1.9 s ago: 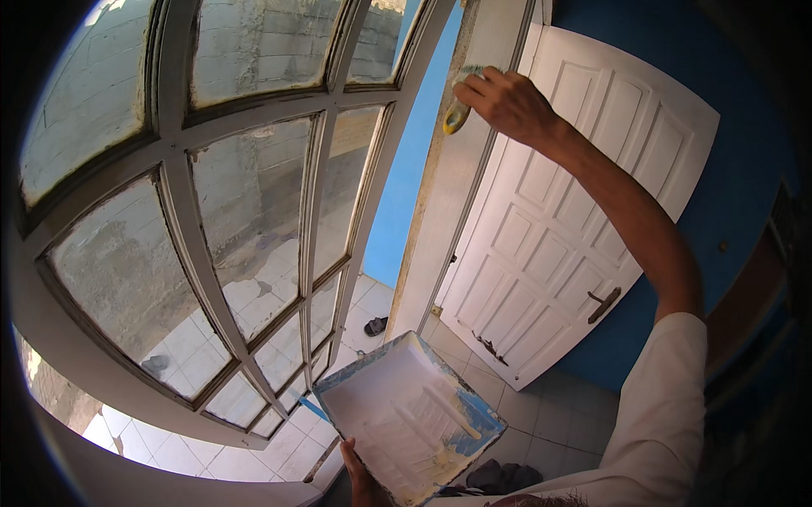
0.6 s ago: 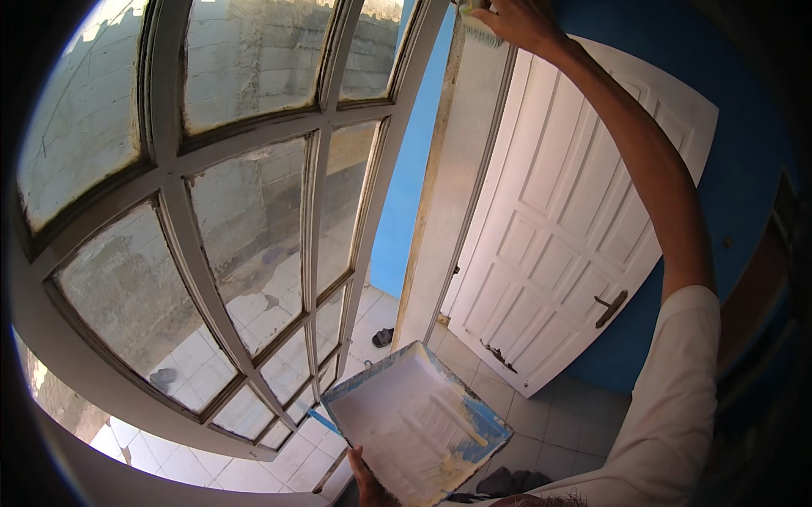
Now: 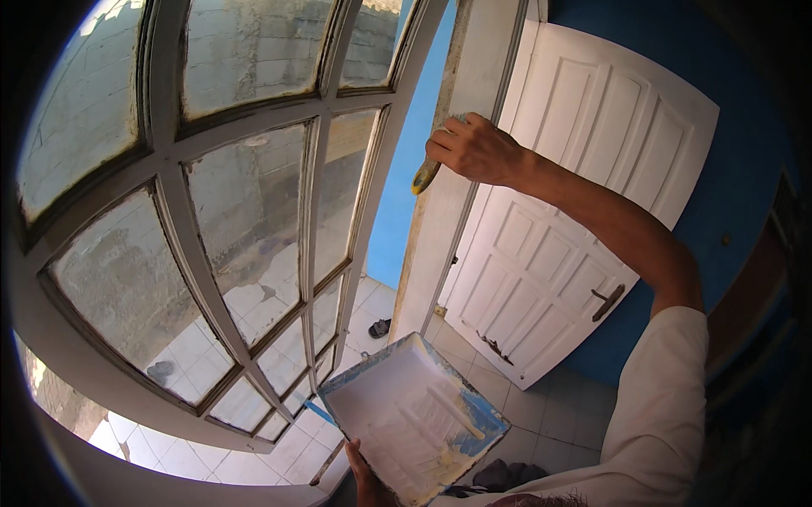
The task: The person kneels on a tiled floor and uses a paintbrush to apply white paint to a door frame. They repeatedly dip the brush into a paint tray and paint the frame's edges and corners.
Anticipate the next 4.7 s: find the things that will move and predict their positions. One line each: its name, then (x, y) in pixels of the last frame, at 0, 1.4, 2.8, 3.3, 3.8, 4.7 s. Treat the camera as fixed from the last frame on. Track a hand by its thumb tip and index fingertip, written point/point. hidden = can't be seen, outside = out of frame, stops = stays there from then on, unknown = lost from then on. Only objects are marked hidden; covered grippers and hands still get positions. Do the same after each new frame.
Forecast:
paintbrush with yellow-green handle: (440, 150) (499, 85) outside (482, 24) (503, 67) (539, 175)
right hand: (443, 143)/(443, 138) (510, 85)/(495, 73) outside (486, 23)/(479, 17) outside (532, 173)/(527, 173)

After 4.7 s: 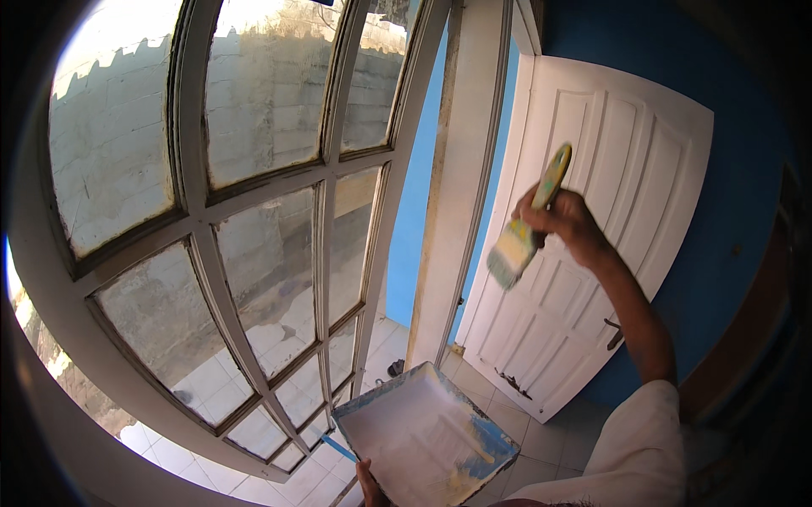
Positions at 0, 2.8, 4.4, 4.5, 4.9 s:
paint-stained blue tray: (424, 437) (437, 435) (500, 443) stops
paintbrush with yellow-green handle: (529, 218) (470, 462) (506, 398) (501, 391) (499, 413)
left hand: (363, 459)/(378, 450) (376, 449)/(386, 442) (440, 454)/(451, 447) (444, 454)/(454, 447) (448, 454)/(456, 448)
right hand: (522, 217)/(519, 217) (532, 397)/(533, 392) (501, 392)/(504, 396) (499, 387)/(502, 390) (496, 417)/(498, 414)

